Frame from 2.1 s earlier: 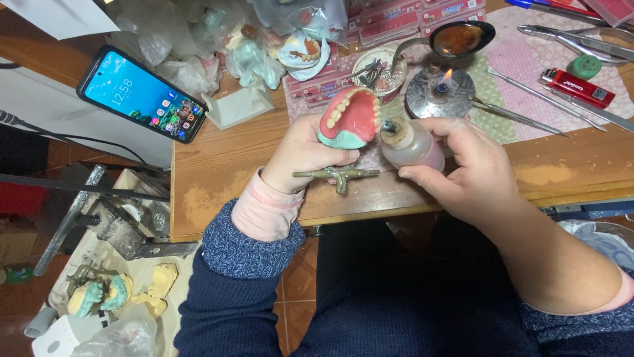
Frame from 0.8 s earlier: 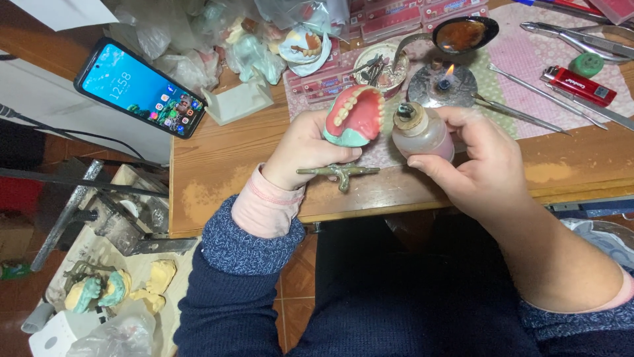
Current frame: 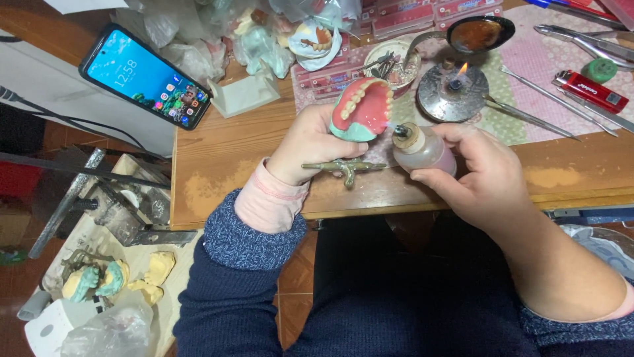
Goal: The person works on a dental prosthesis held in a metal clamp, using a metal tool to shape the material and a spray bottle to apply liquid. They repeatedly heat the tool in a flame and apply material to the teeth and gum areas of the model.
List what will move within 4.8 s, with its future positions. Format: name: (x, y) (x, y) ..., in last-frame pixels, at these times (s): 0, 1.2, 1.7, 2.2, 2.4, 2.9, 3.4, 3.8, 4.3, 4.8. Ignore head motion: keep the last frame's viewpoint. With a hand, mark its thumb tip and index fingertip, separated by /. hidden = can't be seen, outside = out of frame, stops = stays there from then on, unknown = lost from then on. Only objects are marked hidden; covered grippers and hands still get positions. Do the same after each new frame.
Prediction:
wax denture model on metal clamp: (358, 121) (336, 127) (331, 167) (328, 170) (329, 172) (329, 172) (329, 173) (330, 175) (332, 148) (347, 118)
plastic alcohol torch bottle: (424, 151) (431, 141) (415, 159) (407, 182) (407, 170) (403, 179) (401, 188) (401, 159) (431, 158) (422, 148)
left hand: (363, 149)/(371, 126) (356, 153)/(354, 107) (342, 202)/(353, 171) (338, 207)/(349, 180) (337, 209)/(350, 179) (334, 210)/(349, 185) (334, 208)/(349, 183) (335, 212)/(350, 189) (354, 189)/(359, 165) (366, 143)/(366, 106)
right hand: (412, 176)/(427, 136) (425, 164)/(438, 123) (415, 178)/(421, 132) (410, 208)/(403, 161) (413, 202)/(403, 146) (411, 206)/(401, 153) (407, 212)/(396, 164) (408, 190)/(400, 137) (434, 191)/(423, 138) (414, 176)/(427, 118)

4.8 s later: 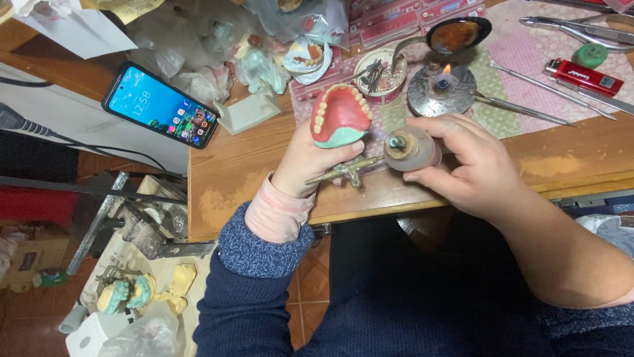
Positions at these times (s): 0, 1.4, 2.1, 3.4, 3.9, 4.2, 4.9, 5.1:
wax denture model on metal clamp: (341, 127) (314, 157) (318, 163) (322, 170) (320, 172) (314, 171) stops
plastic alcohol torch bottle: (412, 150) (462, 131) (384, 185) (372, 204) (373, 202) (379, 200) (360, 219) (359, 223)
left hand: (361, 149)/(358, 115) (338, 177)/(342, 131) (344, 159)/(309, 132) (349, 160)/(315, 137) (346, 162)/(314, 139) (342, 163)/(308, 139) (325, 159)/(303, 138) (326, 159)/(302, 139)
right hand: (407, 177)/(413, 121) (455, 161)/(461, 112) (390, 216)/(381, 160) (378, 231)/(367, 179) (377, 228)/(367, 181) (384, 224)/(374, 179) (368, 243)/(351, 195) (368, 249)/(350, 204)

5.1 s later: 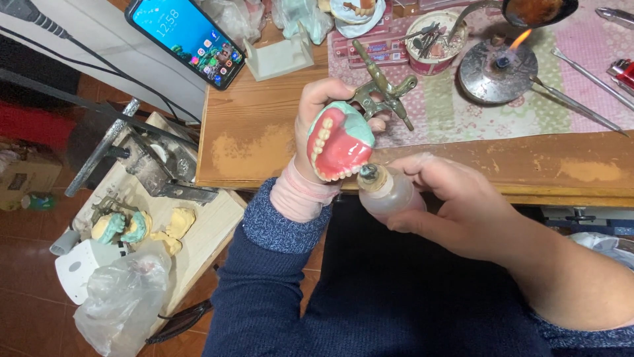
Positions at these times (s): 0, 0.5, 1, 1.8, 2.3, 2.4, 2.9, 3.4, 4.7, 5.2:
wax denture model on metal clamp: (348, 133) (346, 132) (340, 133) (315, 112) (325, 98) (325, 97) (326, 98) (334, 98) (339, 96) (341, 91)
plastic alcohol torch bottle: (390, 195) (399, 193) (405, 188) (430, 159) (369, 163) (359, 166) (385, 152) (377, 149) (393, 144) (407, 142)
left hand: (366, 121)/(345, 93) (362, 119)/(343, 90) (336, 102)/(336, 91) (371, 121)/(327, 88) (369, 110)/(329, 77) (370, 108)/(337, 82) (370, 108)/(340, 83) (377, 109)/(338, 87) (377, 104)/(334, 85) (369, 102)/(327, 80)
right hand: (395, 224)/(383, 174) (401, 222)/(390, 174) (407, 214)/(402, 163) (416, 190)/(434, 137) (361, 188)/(382, 132) (350, 194)/(365, 138) (375, 182)/(392, 125) (369, 180)/(386, 127) (385, 171)/(405, 123) (398, 168)/(420, 120)

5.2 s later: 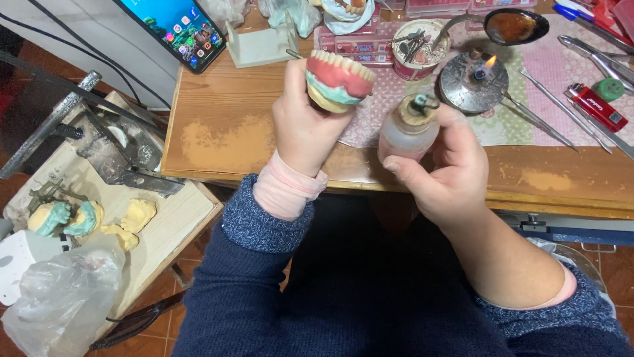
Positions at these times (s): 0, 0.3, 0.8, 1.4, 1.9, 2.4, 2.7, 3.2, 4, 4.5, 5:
wax denture model on metal clamp: (337, 81) (345, 85) (358, 109) (370, 108) (377, 104) (378, 105) (377, 104) (372, 108) (422, 155) (438, 149) (419, 149)
plastic alcohol torch bottle: (409, 132) (393, 135) (433, 135) (457, 130) (468, 134) (430, 151) (503, 136) outside outside stops
left hand: (363, 96)/(324, 69) (370, 95)/(327, 70) (361, 97)/(334, 84) (332, 93)/(344, 84) (333, 99)/(342, 90) (334, 100)/(341, 91) (332, 99)/(342, 92) (356, 100)/(352, 97) (434, 142)/(410, 124) (393, 126)/(394, 105) (418, 120)/(437, 97)
right hand: (388, 162)/(412, 117) (378, 167)/(399, 112) (413, 164)/(442, 117) (439, 164)/(460, 115) (457, 162)/(475, 126) (411, 175)/(430, 132) (477, 165)/(512, 123) outside (400, 219)/(455, 119) (405, 185)/(465, 122) (396, 161)/(451, 125)

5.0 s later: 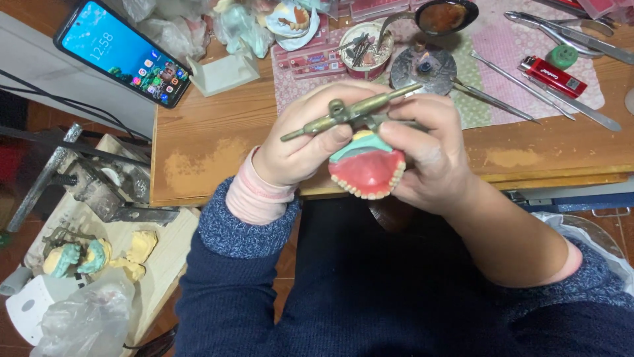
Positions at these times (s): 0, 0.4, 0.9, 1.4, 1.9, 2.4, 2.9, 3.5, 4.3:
wax denture model on metal clamp: (365, 154) (366, 110) (361, 97) (365, 84) (366, 82) (368, 87) (367, 88) (370, 98) (369, 98)
metal wax spatula: (493, 101) (496, 93) (520, 85) (518, 74) (507, 64) (534, 19) (527, 44) (498, 81) (454, 105)
left hand: (349, 129)/(372, 102) (367, 79)/(378, 62) (356, 59)/(379, 41) (362, 42)/(382, 40) (360, 37)/(383, 26) (363, 46)/(384, 39) (363, 46)/(382, 40) (373, 59)/(381, 51) (375, 54)/(382, 53)
right hand: (354, 166)/(387, 127) (498, 103)/(525, 88) (521, 85)/(517, 78) (512, 61)/(495, 54) (516, 53)/(488, 51) (544, 3)/(521, 8) (554, 27)/(525, 35) (521, 65)/(491, 79) (465, 105)/(449, 108)

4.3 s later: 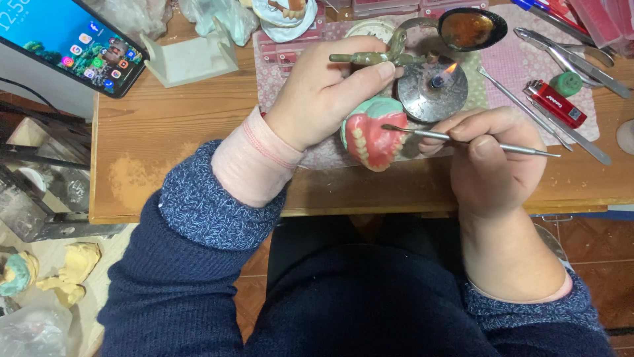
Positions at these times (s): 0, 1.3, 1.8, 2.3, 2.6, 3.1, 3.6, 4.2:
wax denture model on metal clamp: (374, 122) (368, 101) stops
metal wax spatula: (469, 141) (506, 112) stops
left hand: (388, 75)/(392, 72) (370, 54)/(384, 51) (366, 54)/(383, 48) (375, 60)/(385, 55) stops
right hand: (479, 141)/(459, 140) (512, 115)/(511, 102) outside outside outside outside outside outside

